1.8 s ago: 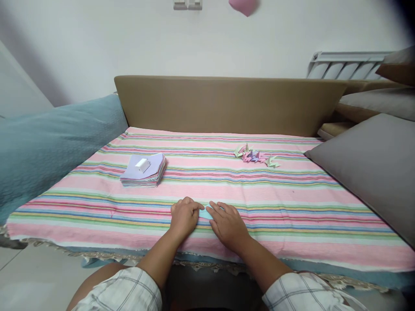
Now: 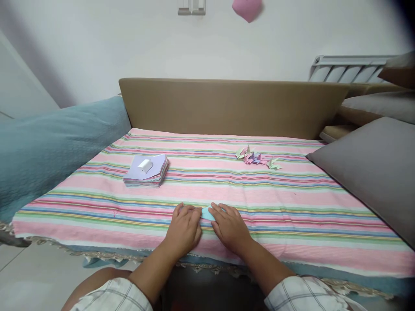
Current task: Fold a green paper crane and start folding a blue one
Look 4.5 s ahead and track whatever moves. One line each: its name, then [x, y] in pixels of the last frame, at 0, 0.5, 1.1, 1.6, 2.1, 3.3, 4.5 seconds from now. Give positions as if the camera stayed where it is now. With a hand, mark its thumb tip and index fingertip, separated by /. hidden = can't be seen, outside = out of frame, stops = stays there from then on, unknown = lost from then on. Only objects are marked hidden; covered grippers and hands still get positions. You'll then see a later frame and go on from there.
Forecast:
light blue origami paper: [209, 214] [213, 213] [215, 211] [215, 211] [216, 211] [215, 211] [219, 212]
left hand: [198, 225]/[207, 212] [211, 233]/[214, 218] [212, 234]/[216, 219] unknown
right hand: [213, 221]/[208, 209] [215, 221]/[213, 203] [223, 213]/[220, 210] [224, 214]/[219, 206] [227, 219]/[222, 210] [224, 222]/[216, 213] [226, 208]/[225, 208]

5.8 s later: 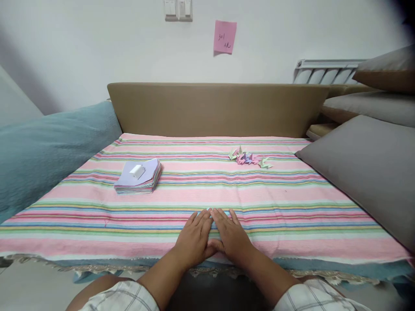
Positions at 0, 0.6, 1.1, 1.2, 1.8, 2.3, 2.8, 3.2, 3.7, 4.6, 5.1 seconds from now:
left hand: [214, 245]/[215, 219] [213, 249]/[213, 226] [213, 250]/[216, 221] [213, 250]/[215, 221] [214, 250]/[216, 221] [215, 251]/[216, 221] [215, 250]/[216, 219] [209, 251]/[216, 220] [194, 250]/[204, 221] [209, 225]/[207, 224] [208, 221]/[205, 224]
right hand: [209, 240]/[211, 214] [212, 238]/[211, 225] [218, 231]/[216, 223] [219, 229]/[218, 222] [227, 218]/[227, 218] [218, 216]/[214, 211] [218, 222]/[211, 215] [216, 224]/[209, 213] [216, 225]/[209, 215] [217, 224]/[214, 223] [216, 221]/[215, 223]

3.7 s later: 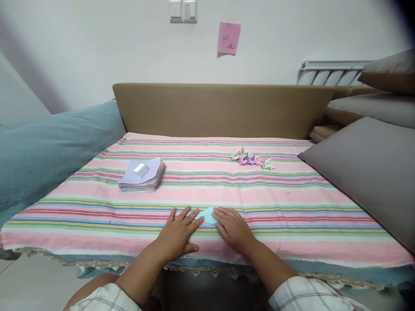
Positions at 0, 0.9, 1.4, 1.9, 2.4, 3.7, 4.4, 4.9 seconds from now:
left hand: [195, 249]/[205, 220] [211, 224]/[209, 223] [210, 220]/[207, 223] [208, 217]/[205, 220] [206, 219]/[209, 217] [206, 218]/[214, 217] [207, 223]/[212, 221] [224, 238]/[213, 223]
right hand: [217, 224]/[210, 215] [218, 223]/[215, 222] [218, 220]/[217, 222] [217, 216]/[218, 220] [217, 217]/[219, 217] [227, 219]/[217, 222] [221, 211]/[216, 212] [222, 214]/[217, 214]

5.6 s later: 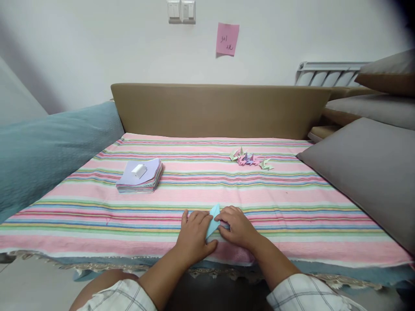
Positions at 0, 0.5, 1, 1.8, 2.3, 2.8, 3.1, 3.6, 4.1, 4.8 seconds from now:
left hand: [215, 241]/[215, 219] [204, 224]/[212, 222] [207, 225]/[206, 227] [206, 221]/[206, 225] [206, 222]/[206, 226] [207, 220]/[204, 225] [206, 220]/[204, 224] [205, 221]/[209, 219] [204, 221]/[214, 220] [204, 221]/[214, 220]
right hand: [222, 227]/[215, 221] [216, 228]/[214, 223] [214, 223]/[216, 225] [214, 226]/[211, 222] [212, 222]/[211, 224] [214, 219]/[214, 222] [214, 218]/[215, 222] [214, 218]/[215, 217] [218, 217]/[213, 217] [226, 220]/[217, 223]

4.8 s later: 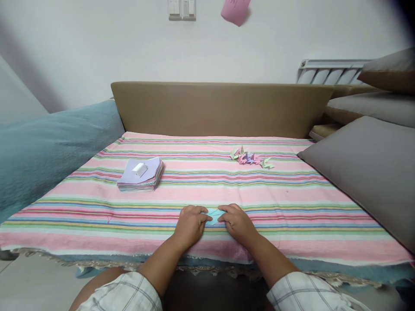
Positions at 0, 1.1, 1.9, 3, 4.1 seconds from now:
left hand: [205, 219]/[214, 219] [206, 225]/[208, 226] [206, 216]/[206, 218] [212, 234]/[215, 220] [212, 237]/[215, 220]
right hand: [227, 219]/[217, 222] [221, 225]/[210, 221] [213, 217]/[212, 216] [214, 211]/[214, 212] [214, 207]/[217, 209]

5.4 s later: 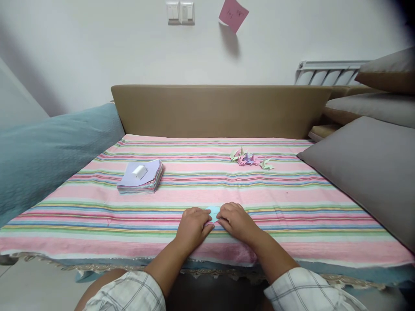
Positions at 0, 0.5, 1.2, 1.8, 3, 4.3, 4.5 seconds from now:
left hand: [213, 226]/[213, 222] [211, 220]/[211, 222] [209, 216]/[208, 218] [209, 216]/[207, 219] [209, 217]/[207, 217] [206, 221]/[212, 220] [212, 233]/[218, 229]
right hand: [219, 220]/[217, 220] [219, 218]/[218, 220] [216, 215]/[218, 218] [217, 213]/[219, 217] [223, 216]/[219, 216] [222, 216]/[216, 212] [221, 217]/[215, 212]

